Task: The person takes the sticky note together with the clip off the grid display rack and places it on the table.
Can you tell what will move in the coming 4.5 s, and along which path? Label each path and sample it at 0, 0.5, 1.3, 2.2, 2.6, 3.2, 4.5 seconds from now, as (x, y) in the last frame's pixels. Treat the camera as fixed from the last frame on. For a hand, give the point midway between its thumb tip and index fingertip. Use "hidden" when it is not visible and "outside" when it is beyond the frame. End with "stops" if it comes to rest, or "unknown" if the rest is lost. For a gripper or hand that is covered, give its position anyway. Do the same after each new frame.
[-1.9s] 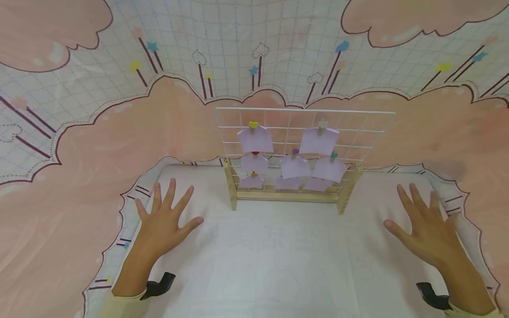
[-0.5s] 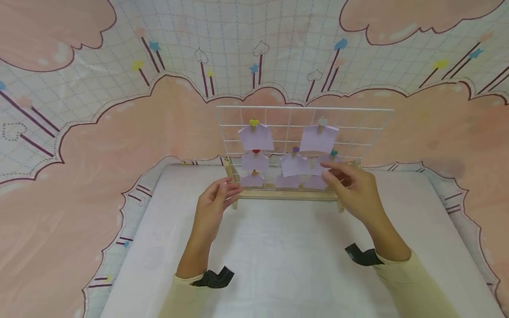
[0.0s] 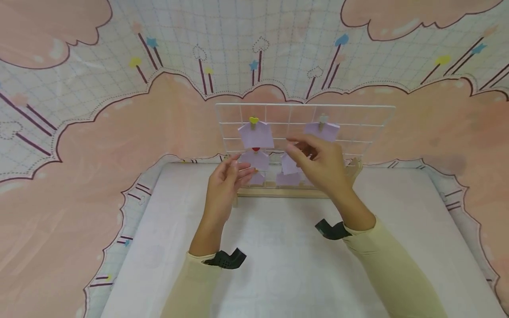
purple sticky note: (256, 136) (256, 136) (256, 136) (250, 136) (249, 138) (240, 150) (227, 178)
wooden clip with yellow heart: (254, 122) (254, 122) (253, 119) (255, 118) (256, 120) (260, 131) (314, 168)
left hand: (235, 159) (238, 144) (244, 145) (239, 143) (236, 146) (223, 158) (212, 190)
right hand: (281, 144) (247, 120) (247, 116) (248, 116) (248, 118) (259, 127) (310, 170)

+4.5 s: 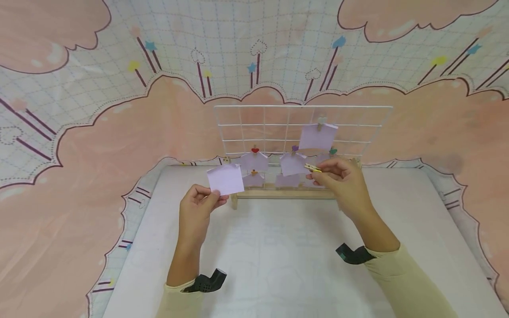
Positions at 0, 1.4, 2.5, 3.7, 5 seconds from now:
purple sticky note: (226, 180) (225, 210) (225, 223) (228, 225) (230, 223)
wooden clip with yellow heart: (313, 169) (350, 209) (351, 223) (348, 226) (347, 225)
left hand: (212, 193) (209, 216) (207, 227) stops
right hand: (309, 171) (347, 209) (346, 222) stops

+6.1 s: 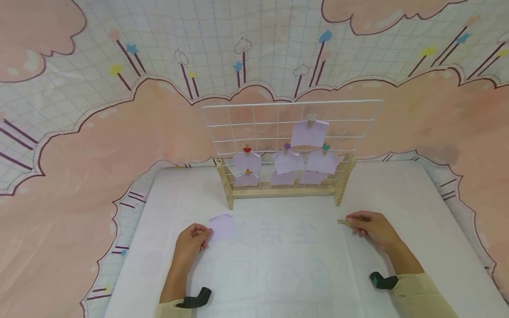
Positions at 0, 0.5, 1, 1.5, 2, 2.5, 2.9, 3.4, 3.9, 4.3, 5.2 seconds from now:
left hand: (205, 229) (204, 229) (208, 226) (230, 202) (257, 174) (279, 151) (285, 143) (293, 142) (293, 143) (292, 144) (283, 150)
right hand: (342, 219) (343, 218) (343, 212) (339, 191) (324, 157) (310, 118) (306, 115) (304, 112) (305, 113) (307, 111) (313, 118)

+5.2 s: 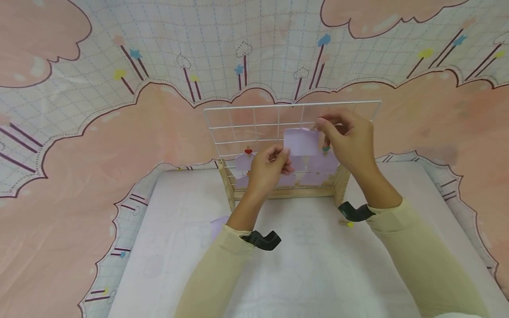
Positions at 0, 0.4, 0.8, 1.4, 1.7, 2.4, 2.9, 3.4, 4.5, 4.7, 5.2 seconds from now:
purple sticky note: (301, 142) (295, 145) (286, 153) (263, 170) (255, 178) (236, 196) (221, 211) (217, 222) (222, 230) stops
wooden clip with white heart: (316, 127) (321, 135) (333, 148) (344, 168) (342, 175) (341, 194) (346, 210) (345, 220) (346, 230) stops
left hand: (284, 152) (279, 155) (269, 164) (248, 181) (241, 187) (223, 207) (209, 221) (206, 231) (209, 239) stops
right hand: (313, 119) (322, 132) (333, 149) (343, 171) (342, 176) (341, 195) (345, 212) (344, 224) (345, 230) stops

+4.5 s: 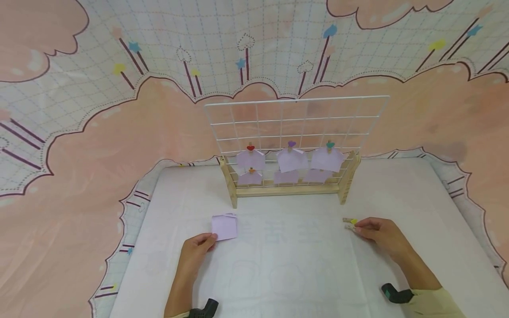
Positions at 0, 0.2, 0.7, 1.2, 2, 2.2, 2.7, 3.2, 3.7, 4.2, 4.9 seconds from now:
left hand: (211, 236) (211, 235) (211, 234) (211, 235) (208, 233) (205, 233) (204, 233) (205, 232) (206, 230) (217, 212) (233, 173)
right hand: (348, 228) (348, 228) (349, 228) (349, 227) (350, 226) (350, 226) (350, 225) (350, 225) (347, 220) (322, 203) (273, 172)

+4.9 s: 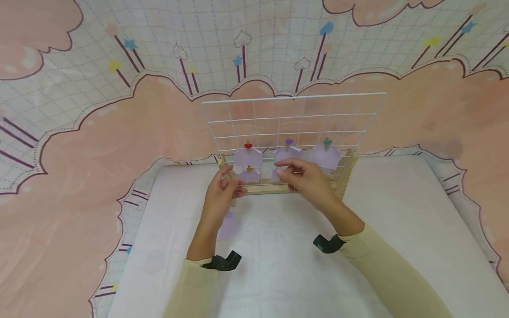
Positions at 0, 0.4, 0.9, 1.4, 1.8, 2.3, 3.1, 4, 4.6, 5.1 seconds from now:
purple sticky note: (248, 158) (248, 158) (248, 158) (243, 157) (245, 158) (246, 160) (244, 172) (231, 196) (225, 215) (222, 222)
wooden clip with red heart: (248, 145) (248, 145) (248, 145) (248, 147) (248, 147) (250, 147) (260, 153) (299, 186) (326, 200) (339, 210)
left hand: (230, 171) (233, 164) (236, 164) (241, 162) (241, 164) (238, 169) (231, 183) (220, 206) (213, 221) (208, 228)
right hand: (271, 170) (249, 154) (240, 146) (240, 150) (240, 147) (240, 145) (255, 155) (296, 187) (323, 200) (337, 211)

